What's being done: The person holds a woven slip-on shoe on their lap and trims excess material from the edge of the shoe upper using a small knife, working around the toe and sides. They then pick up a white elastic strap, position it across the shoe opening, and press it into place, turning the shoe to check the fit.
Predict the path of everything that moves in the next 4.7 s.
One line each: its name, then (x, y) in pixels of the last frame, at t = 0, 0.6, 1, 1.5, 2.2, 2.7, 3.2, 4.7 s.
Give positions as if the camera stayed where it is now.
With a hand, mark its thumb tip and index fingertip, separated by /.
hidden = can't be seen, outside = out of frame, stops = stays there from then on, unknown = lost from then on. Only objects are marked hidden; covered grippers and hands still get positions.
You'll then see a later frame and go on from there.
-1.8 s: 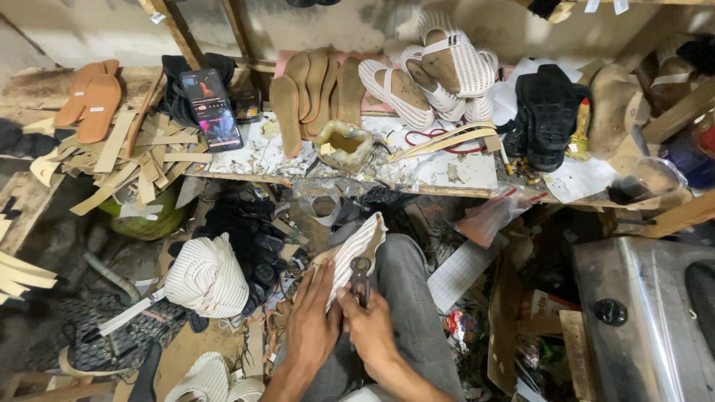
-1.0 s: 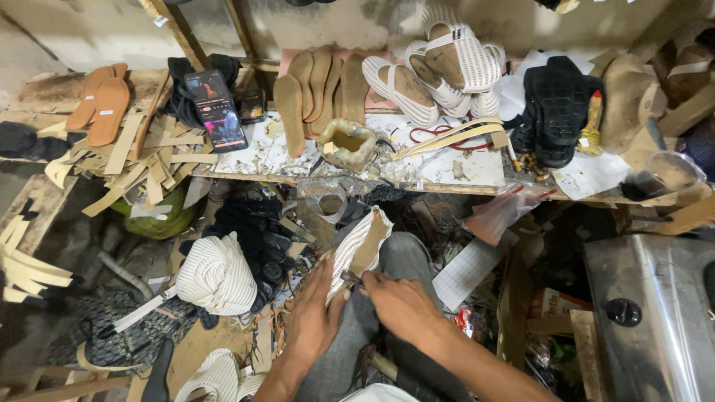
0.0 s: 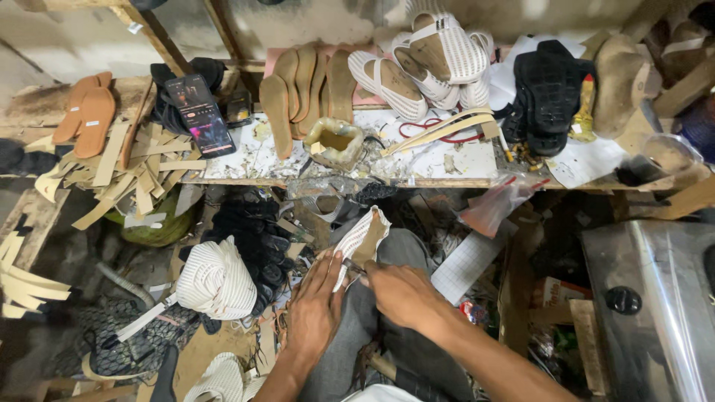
white woven slip-on shoe on a last: (360, 246) (361, 253) (357, 250) (363, 245) (351, 260) (358, 253) (344, 261) (339, 257)
metal lasting pincers: (357, 269) (373, 274) (363, 270) (374, 261) (380, 293) (383, 292) (351, 289) (339, 288)
left hand: (341, 286)/(335, 252) (345, 266)/(340, 235) (345, 263)/(343, 230) (348, 273)/(349, 238) (353, 254)/(347, 224) (351, 253)/(346, 233) (325, 299)/(315, 270) (320, 301)/(310, 295)
right hand: (374, 286)/(375, 275) (384, 294)/(386, 294) (359, 276)/(352, 275) (370, 275)/(380, 284) (388, 305)/(391, 300) (382, 302)/(385, 303) (368, 311)/(363, 289) (373, 309)/(357, 288)

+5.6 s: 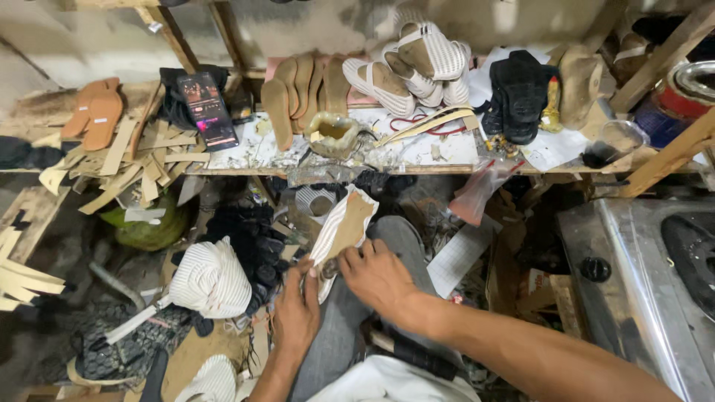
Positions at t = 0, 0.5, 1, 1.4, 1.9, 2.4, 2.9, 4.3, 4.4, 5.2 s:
white woven slip-on shoe on a last: (341, 234) (338, 237) (340, 243) (342, 241) (338, 241) (347, 238) (343, 244) (339, 233) (335, 216) (322, 260)
metal lasting pincers: (332, 268) (330, 263) (407, 172) (352, 269) (358, 279) (376, 294) (394, 310) stops
hammer with black-wrapped handle: (397, 347) (397, 347) (397, 347) (397, 347) (397, 347) (397, 347) (379, 342) (361, 341) stops
left hand: (312, 273)/(309, 265) (310, 275)/(308, 269) (310, 262)/(311, 253) (320, 263)/(316, 242) (321, 246)/(311, 228) (337, 253)/(324, 219) (336, 226)/(330, 210) (341, 210)/(333, 199) (327, 206)/(320, 188) (322, 270)/(309, 239)
right hand: (359, 271)/(353, 256) (356, 265)/(345, 252) (392, 170)/(388, 179) (354, 277)/(366, 279) (373, 286)/(374, 280) (392, 316)/(394, 290) (375, 342)/(377, 336) (352, 306)/(361, 274) (350, 268)/(375, 227) (339, 245)/(328, 238)

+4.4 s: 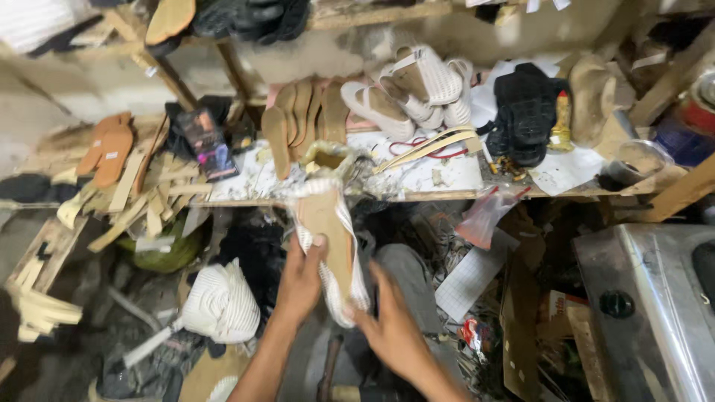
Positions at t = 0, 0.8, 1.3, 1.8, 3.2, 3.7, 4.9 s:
white woven slip-on shoe on a last: (333, 251) (322, 296) (319, 293) (325, 282) (318, 292) (318, 293) (321, 278)
metal lasting pincers: (402, 342) (402, 342) (402, 342) (336, 302) (324, 303) (330, 293) (345, 272)
left hand: (325, 242)/(319, 220) (321, 308)/(309, 274) (310, 303)/(301, 272) (319, 312)/(300, 280) (306, 296)/(309, 273) (310, 297)/(310, 267) (315, 298)/(328, 266)
right hand: (348, 307)/(375, 263) (339, 279)/(328, 272) (392, 342)/(407, 330) (338, 319)/(350, 317) (336, 315)/(340, 311) (344, 300)/(344, 292) (366, 284)/(364, 279)

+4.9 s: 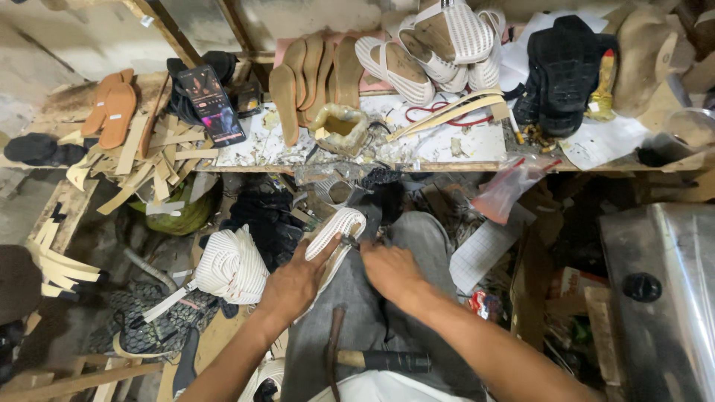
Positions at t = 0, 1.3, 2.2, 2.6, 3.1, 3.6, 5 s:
white woven slip-on shoe on a last: (330, 248) (327, 277) (376, 227) (386, 217) (375, 220) (379, 201) outside
metal lasting pincers: (354, 242) (441, 312) stops
left hand: (324, 267)/(337, 236) (322, 262)/(321, 224) (353, 232)/(357, 212) (345, 210)/(386, 206) (337, 197)/(374, 190) (338, 184)/(400, 183) (418, 228)/(433, 227)
right hand: (375, 254)/(374, 249) (359, 248)/(358, 223) (409, 254)/(407, 230) (399, 255)/(403, 243) (390, 252)/(395, 235) (398, 266)/(422, 218) outside

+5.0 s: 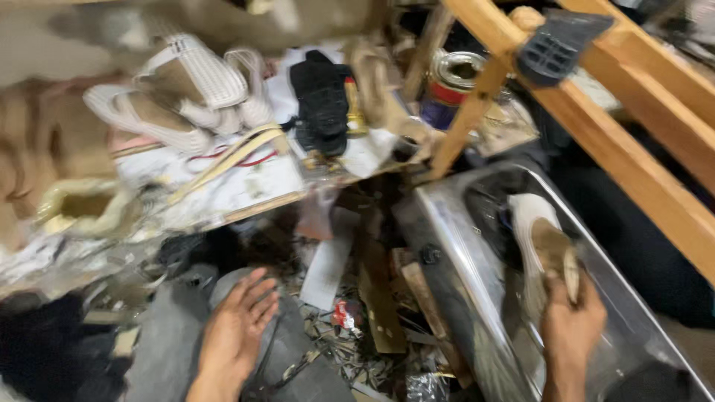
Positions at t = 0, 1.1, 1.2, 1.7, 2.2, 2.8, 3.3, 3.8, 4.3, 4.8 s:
white woven slip-on shoe on a last: (545, 255) (241, 315) (243, 317) (237, 323) (244, 323) (248, 311) (239, 327) (241, 332) (244, 335) (240, 339)
metal lasting pincers: (299, 366) (270, 320) (247, 291) (199, 257) (222, 302) (216, 300) (214, 303) (200, 320) (213, 311) (193, 339)
left hand: (243, 283)/(261, 274) (225, 281)/(211, 270) (226, 283)/(218, 269) (248, 302)/(225, 274) (254, 306)/(229, 273) (250, 314)/(226, 278) (243, 306)/(214, 278) (219, 306)/(224, 284) (241, 309)/(219, 285) (217, 305)/(218, 290)
right hand: (553, 272)/(571, 264) (282, 319)/(287, 308) (269, 299)/(278, 289) (233, 261)/(240, 251) (276, 298)/(273, 280) (243, 303)/(253, 290) (265, 298)/(265, 283) (269, 295)/(251, 284) (274, 299)/(265, 284) (266, 311)/(254, 299)

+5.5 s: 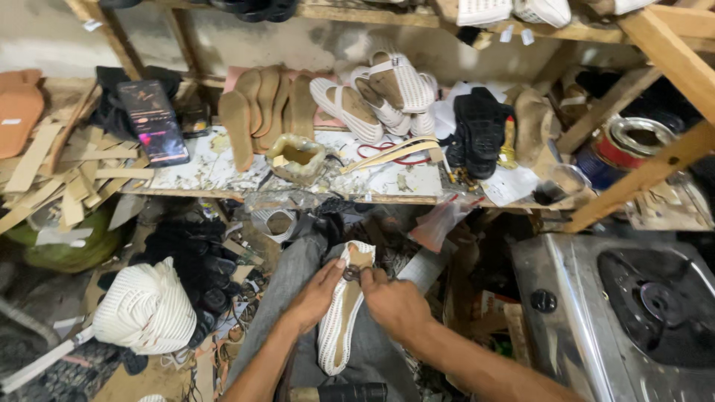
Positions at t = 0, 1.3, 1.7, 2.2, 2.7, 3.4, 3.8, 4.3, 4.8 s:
white woven slip-on shoe on a last: (344, 307) (348, 313) (346, 312) (340, 314) (340, 315) (343, 315) (337, 316) (321, 276) (319, 273)
left hand: (341, 261)/(353, 260) (348, 276)/(347, 255) (348, 268)/(349, 264) (342, 264)/(344, 264) (342, 260)/(347, 266) (345, 263)/(350, 260) (347, 258)/(352, 267) (314, 247)/(308, 236) (326, 273)/(316, 250)
right hand: (380, 295)/(377, 280) (384, 288)/(380, 274) (386, 283)/(385, 272) (378, 289)/(377, 274) (377, 296)/(380, 284) (380, 283)/(382, 277) (369, 301)/(374, 286) (336, 269)/(345, 263) (340, 263)/(333, 269)

